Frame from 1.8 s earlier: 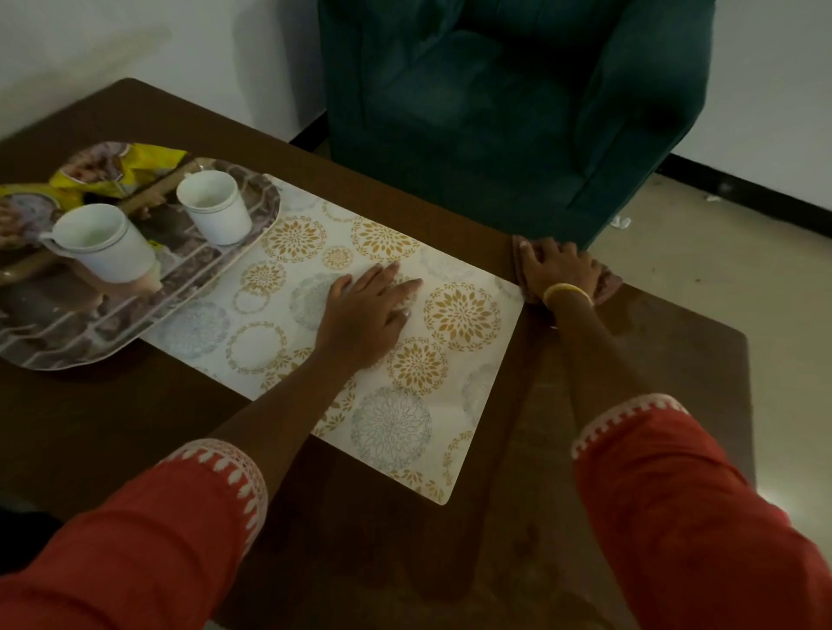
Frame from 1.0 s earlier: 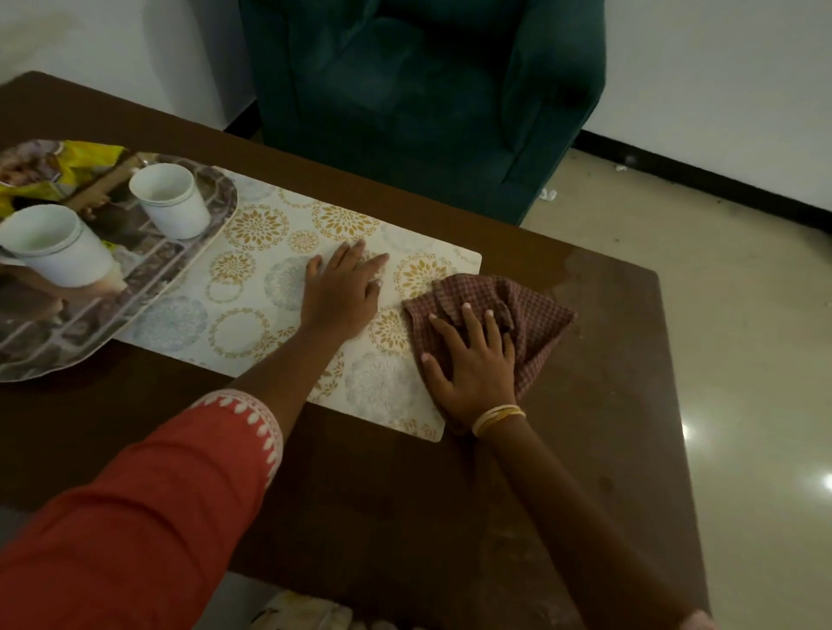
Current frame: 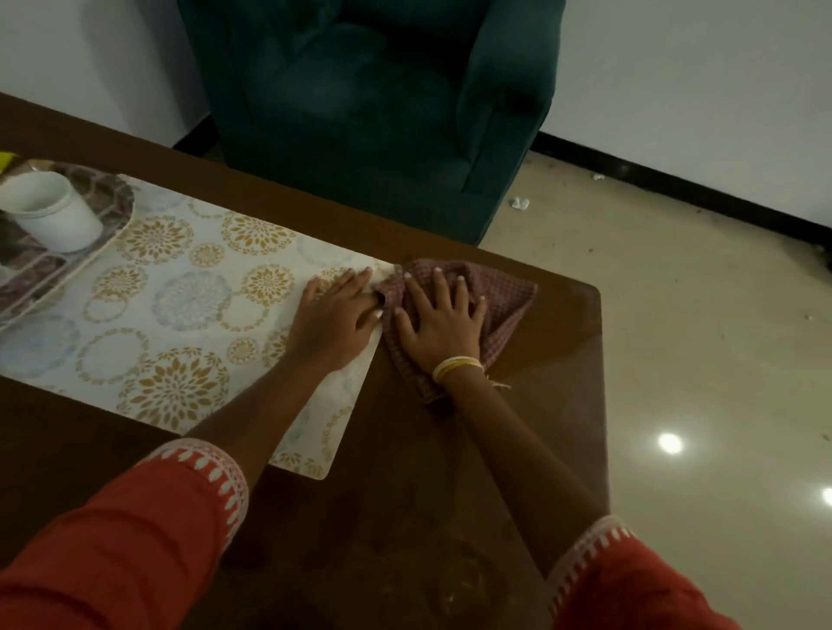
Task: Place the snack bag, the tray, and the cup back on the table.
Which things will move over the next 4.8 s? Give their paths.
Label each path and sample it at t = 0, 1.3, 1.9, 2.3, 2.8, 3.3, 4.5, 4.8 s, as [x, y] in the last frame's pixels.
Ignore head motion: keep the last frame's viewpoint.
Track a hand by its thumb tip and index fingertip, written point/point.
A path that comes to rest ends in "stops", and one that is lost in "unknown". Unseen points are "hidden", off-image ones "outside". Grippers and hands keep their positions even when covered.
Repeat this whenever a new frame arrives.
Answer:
maroon checked cloth: [455, 316] [556, 304] [564, 346] [570, 308] [574, 393] [537, 407] [362, 595] [162, 557]
left hand: [376, 310]/[382, 289] [375, 306]/[387, 279] [476, 312]/[487, 289] [485, 314]/[495, 293] [484, 315]/[496, 296] [455, 336]/[468, 346] [1, 568]/[47, 513] outside
right hand: [405, 311]/[417, 279] [524, 269]/[548, 277] [562, 314]/[607, 318] [585, 282]/[595, 295] [590, 362]/[599, 377] [467, 403]/[479, 358] [251, 587]/[308, 508] [21, 609]/[93, 513]

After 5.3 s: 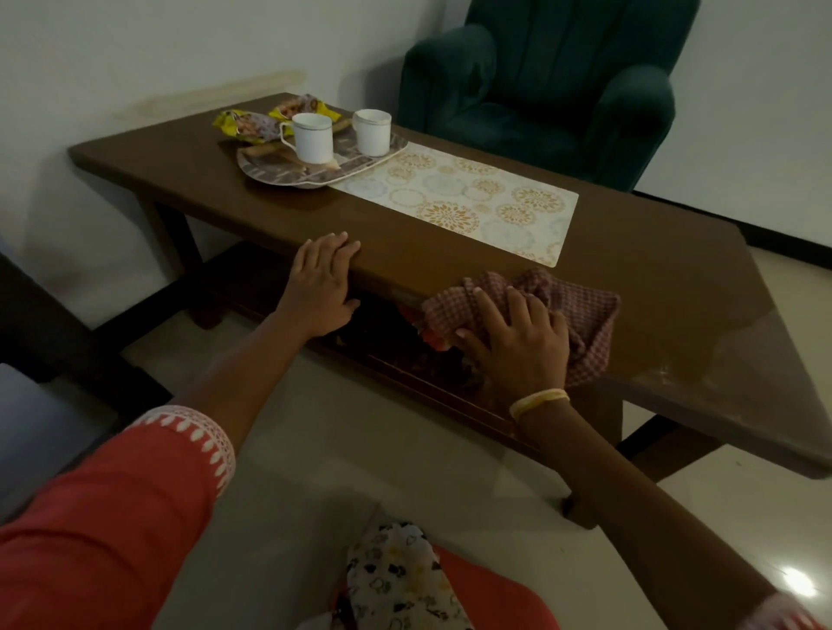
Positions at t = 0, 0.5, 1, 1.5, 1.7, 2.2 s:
maroon checked cloth: [533, 320] [457, 288] [429, 285] [591, 346] [708, 400] [768, 435]
left hand: [352, 306]/[352, 243] [338, 313]/[350, 245] [342, 315]/[351, 243] [461, 332]/[447, 282] [526, 347]/[519, 306] [599, 342]/[597, 312]
right hand: [459, 320]/[481, 288] [409, 303]/[405, 262] [398, 317]/[367, 278] [529, 380]/[520, 329] [652, 418]/[628, 376] [690, 418]/[704, 371]

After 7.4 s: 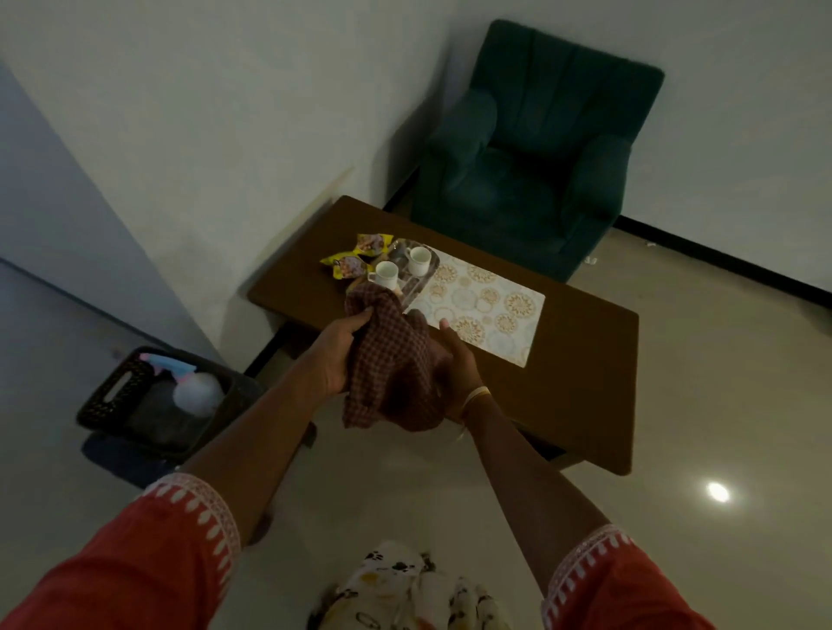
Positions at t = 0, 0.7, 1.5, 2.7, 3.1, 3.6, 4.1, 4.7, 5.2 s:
maroon checked cloth: [391, 364] [391, 281] [381, 283] [281, 326] [171, 408] [126, 397] [136, 398] [143, 392] [143, 392]
left hand: [371, 307]/[393, 321] [350, 236]/[348, 255] [333, 279]/[325, 271] [268, 317]/[272, 314] [155, 406]/[154, 408] [118, 382]/[124, 376] [115, 407]/[126, 380] [245, 359]/[255, 352] [368, 286]/[367, 281]
right hand: [430, 324]/[396, 347] [458, 245]/[443, 253] [444, 272]/[445, 271] [292, 304]/[303, 313] [190, 397]/[198, 403] [124, 411]/[145, 413] [156, 418]/[173, 415] [281, 365]/[286, 358] [394, 291]/[399, 285]

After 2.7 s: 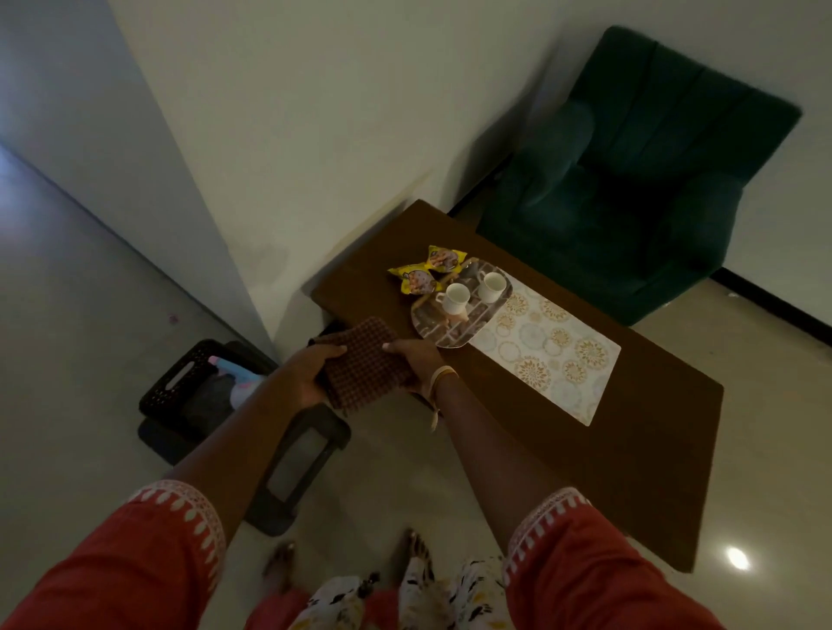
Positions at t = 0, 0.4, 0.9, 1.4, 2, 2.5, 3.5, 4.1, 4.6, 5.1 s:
maroon checked cloth: [360, 365] [232, 421] [186, 391] [195, 394] [203, 390] [203, 390] hidden hidden hidden hidden
brick-patterned serving tray: [462, 303] [462, 303] [462, 303] [462, 303] [462, 303] [462, 303] [458, 308] [500, 326] [547, 344] [556, 337]
left hand: [348, 354]/[350, 347] [215, 416]/[213, 413] [180, 374]/[185, 366] [174, 400]/[187, 371] [313, 387]/[323, 378] [450, 325]/[447, 316] [420, 316]/[406, 316] [454, 310]/[452, 304] [509, 307]/[514, 298] [511, 321]/[501, 302]
right hand: [376, 345]/[384, 352] [252, 414]/[258, 420] [182, 408]/[201, 410] [212, 420]/[227, 417] [347, 397]/[351, 386] [474, 332]/[478, 324] [505, 284]/[506, 280] [555, 333]/[557, 333] [596, 383]/[601, 385] [591, 360]/[614, 354]

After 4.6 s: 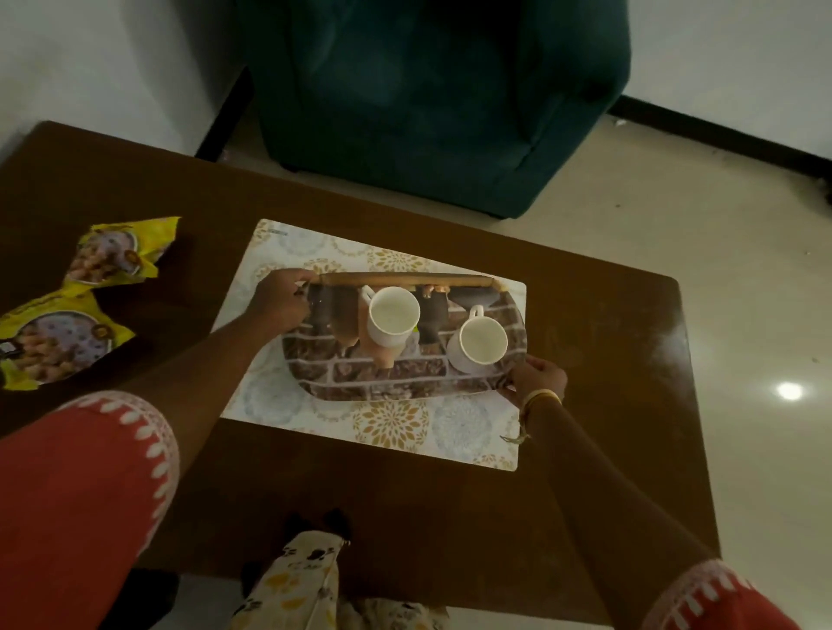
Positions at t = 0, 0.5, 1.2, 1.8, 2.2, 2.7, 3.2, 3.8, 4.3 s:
white cup: [393, 317] [393, 317] [444, 292] [482, 298] stops
white cup: [480, 343] [480, 343] [480, 343] [479, 350] [489, 349] [499, 348] stops
yellow snack bag: [55, 340] [55, 340] [55, 340] [55, 340] [55, 340] [38, 327] [81, 332] [302, 318] [340, 322]
yellow snack bag: [120, 253] [120, 253] [120, 253] [120, 253] [120, 253] [120, 253] [149, 257] [412, 308] [416, 330]
left hand: [303, 299]/[310, 272] [315, 329]/[288, 293] [310, 359]/[300, 303] [314, 361]/[302, 304] [285, 348]/[266, 308] [72, 334]/[65, 296] [53, 337]/outside [291, 322]/[273, 273] [330, 337]/[298, 267]
right hand: [507, 367]/[515, 362] [483, 355]/[521, 322] [421, 315]/[450, 272] [449, 331]/[520, 286] [444, 315]/[511, 271] [153, 286]/[177, 234] [166, 280]/[177, 251] [427, 344]/[438, 306] [426, 364]/[454, 347]

